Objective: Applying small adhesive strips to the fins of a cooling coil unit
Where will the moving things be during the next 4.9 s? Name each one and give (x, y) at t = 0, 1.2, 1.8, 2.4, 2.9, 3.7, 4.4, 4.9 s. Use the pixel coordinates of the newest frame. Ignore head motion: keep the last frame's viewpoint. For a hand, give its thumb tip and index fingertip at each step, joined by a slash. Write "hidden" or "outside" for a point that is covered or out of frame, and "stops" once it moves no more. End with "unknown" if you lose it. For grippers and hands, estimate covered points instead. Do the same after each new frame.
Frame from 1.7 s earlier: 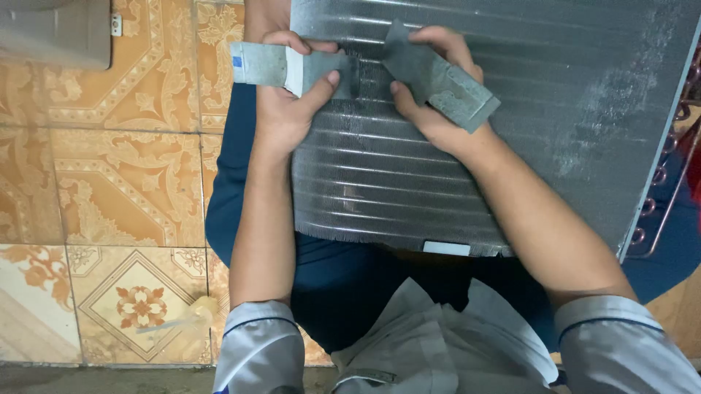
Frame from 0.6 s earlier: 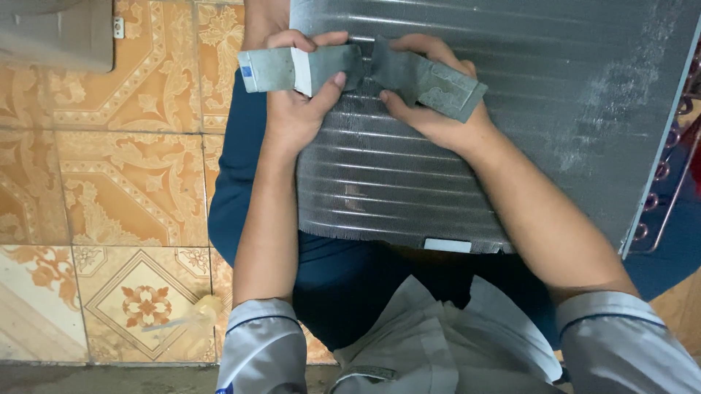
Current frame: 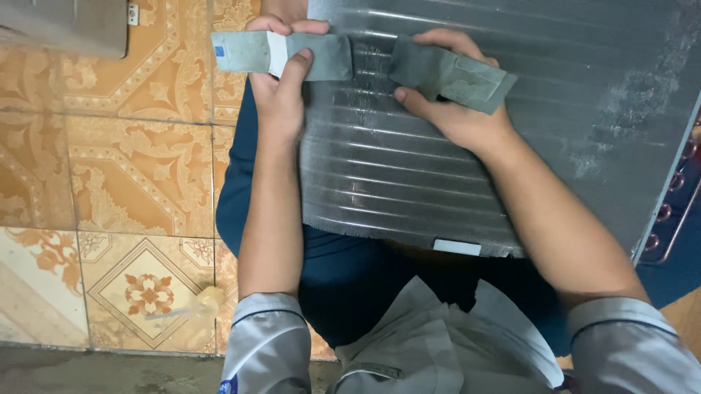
bent metal strip with white tape and blue mark: (280, 55) (293, 63) (294, 64) (293, 65) (293, 68) stops
plain gray metal strip: (451, 74) (410, 98) (411, 97) (413, 94) (412, 94) (413, 92) stops
left hand: (305, 61)/(282, 34) (315, 64)/(307, 46) (316, 56)/(308, 46) (319, 57)/(304, 47) (321, 64)/(305, 53) (329, 72)/(308, 53) stops
right hand: (402, 95)/(420, 41) (371, 126)/(377, 71) (373, 124)/(377, 70) (375, 122)/(376, 71) (375, 121)/(374, 71) (374, 120)/(375, 73) (377, 120)/(376, 70) (380, 118)/(377, 71)

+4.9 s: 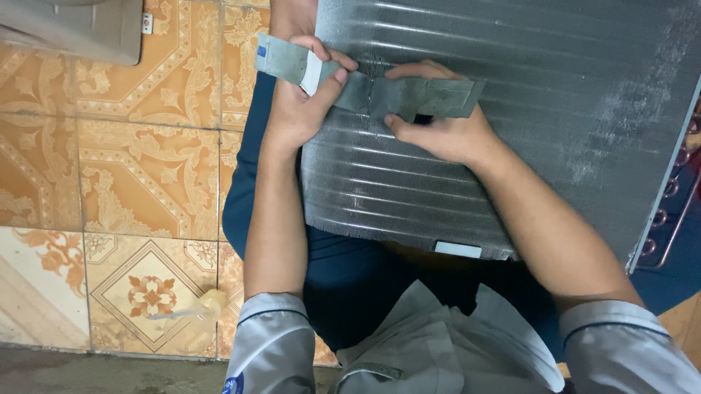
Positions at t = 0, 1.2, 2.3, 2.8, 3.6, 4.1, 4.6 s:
left hand: (341, 74)/(324, 58) (347, 84)/(327, 59) (345, 80)/(329, 62) (347, 84)/(332, 63) (354, 82)/(338, 64) (351, 85)/(335, 60) (264, 78)/(312, 22)
right hand: (389, 124)/(390, 79) (392, 123)/(392, 75) (390, 126)/(391, 76) (388, 123)/(391, 73) (389, 123)/(390, 71) (390, 130)/(403, 42) (488, 113)/(454, 5)

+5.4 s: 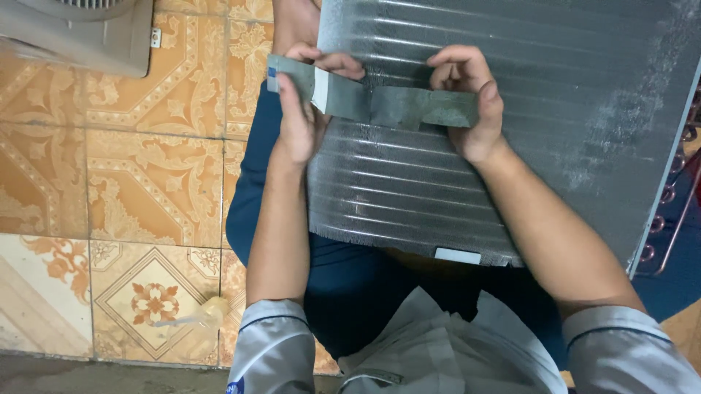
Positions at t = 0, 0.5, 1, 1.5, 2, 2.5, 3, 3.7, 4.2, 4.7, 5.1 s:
bent metal strip with white tape and blue mark: (320, 89) (323, 91) (326, 91) (323, 90) (323, 89) (320, 89) (303, 78) (314, 84) (317, 85) (316, 86) (310, 82)
left hand: (274, 74)/(320, 54) (311, 68)/(323, 71) (321, 73)/(324, 69) (318, 69)/(322, 67) (321, 70)/(324, 66) (319, 69)/(321, 66) (302, 66)/(297, 53) (315, 71)/(318, 58) (319, 69)/(317, 59) (320, 70)/(318, 61) (309, 68)/(310, 60)
right hand: (495, 92)/(431, 63) (497, 90)/(432, 65) (463, 93)/(431, 76) (457, 106)/(420, 107) (455, 102)/(420, 108) (453, 99)/(420, 106) (481, 78)/(436, 97) (465, 88)/(426, 104) (456, 97)/(428, 103) (455, 96)/(424, 105) (459, 95)/(434, 100)

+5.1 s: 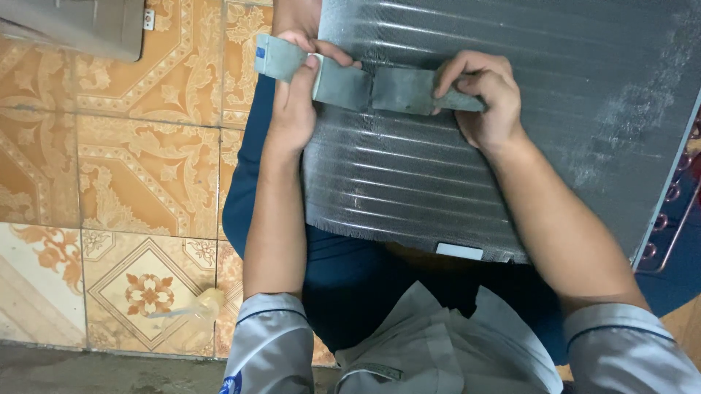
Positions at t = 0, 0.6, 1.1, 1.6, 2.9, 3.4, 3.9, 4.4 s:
left hand: (311, 60)/(312, 50) (312, 60)/(317, 53) (318, 63)/(321, 51) (320, 64)/(320, 51) (320, 59)/(318, 53) (334, 68)/(323, 59) stops
right hand: (466, 89)/(440, 93) (464, 80)/(434, 97) (473, 68)/(438, 97) (481, 60)/(436, 99) (497, 60)/(441, 99) (494, 63)/(437, 101) (500, 67)/(440, 102) (479, 74)/(432, 104)

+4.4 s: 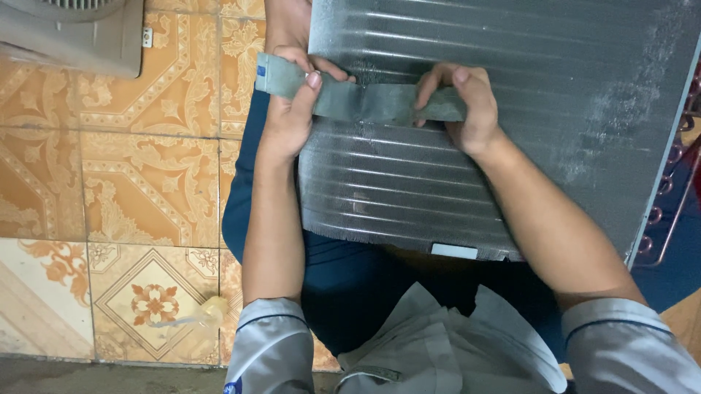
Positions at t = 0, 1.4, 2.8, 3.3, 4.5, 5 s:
bent metal strip with white tape and blue mark: (308, 89) (444, 201) (588, 116) (588, 112) (568, 117) (542, 111)
plain gray metal strip: (414, 104) (654, 168) (657, 112) (667, 116) (657, 128) (647, 119)
left hand: (319, 74)/(310, 67) (406, 219)/(425, 168) (567, 122)/(587, 95) (560, 116)/(575, 90) (551, 102)/(565, 60) (395, 172)/(375, 125)
right hand: (458, 73)/(417, 105) (680, 193)/(670, 161) (638, 105)/(664, 95) (638, 116)/(691, 97) (652, 131)/(700, 86) (645, 122)/(681, 83)

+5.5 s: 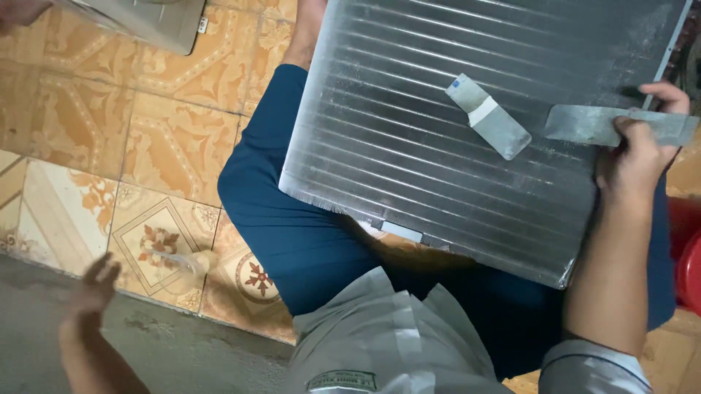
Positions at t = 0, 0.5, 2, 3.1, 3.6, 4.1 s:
clear plastic drink cup with straw: (192, 266) (192, 266) (447, 278) (445, 269) (446, 275) (445, 277)
left hand: (114, 264)/(110, 253) (172, 287)/(162, 267) (398, 332)/(487, 356) (418, 336)/(505, 371) (448, 361)/(499, 378) (444, 366)/(493, 379)

